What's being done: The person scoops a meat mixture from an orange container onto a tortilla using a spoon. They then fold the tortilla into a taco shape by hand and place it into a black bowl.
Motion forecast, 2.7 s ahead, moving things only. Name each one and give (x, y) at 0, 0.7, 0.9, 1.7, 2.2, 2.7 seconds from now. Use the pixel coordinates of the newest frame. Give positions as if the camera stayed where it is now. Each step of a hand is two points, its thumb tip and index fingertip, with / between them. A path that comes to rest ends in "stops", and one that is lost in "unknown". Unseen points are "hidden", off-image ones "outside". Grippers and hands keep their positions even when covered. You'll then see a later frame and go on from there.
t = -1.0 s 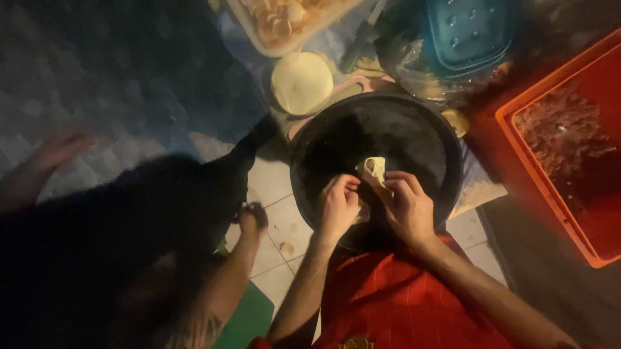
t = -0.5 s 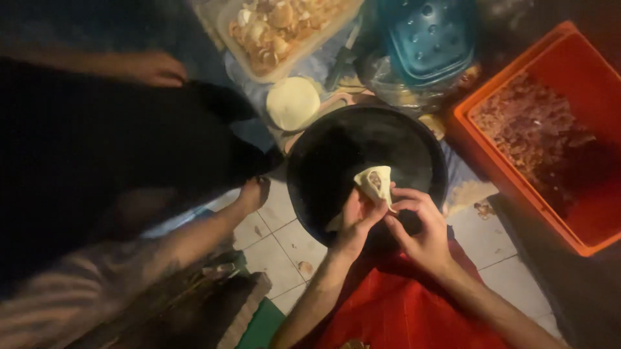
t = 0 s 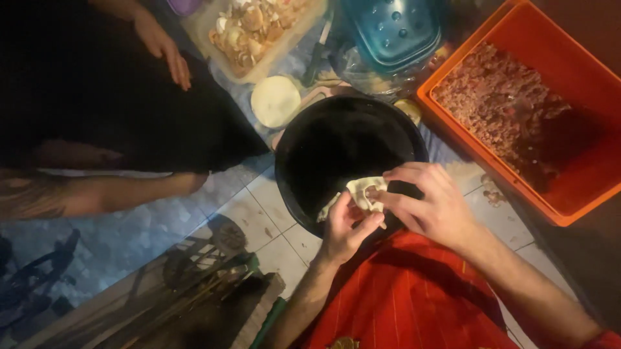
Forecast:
folded meat-filled tortilla: (368, 194) (367, 191) (340, 177) (400, 205) (404, 211) (381, 215)
left hand: (386, 220)/(374, 203) (381, 216)/(374, 187) (348, 195)/(337, 170) (405, 220)/(382, 182) (415, 229)/(379, 188) (382, 228)/(371, 192)
right hand: (387, 202)/(378, 199) (396, 196)/(385, 186) (391, 184)/(384, 166) (405, 201)/(400, 188) (416, 206)/(406, 183) (392, 213)/(388, 200)

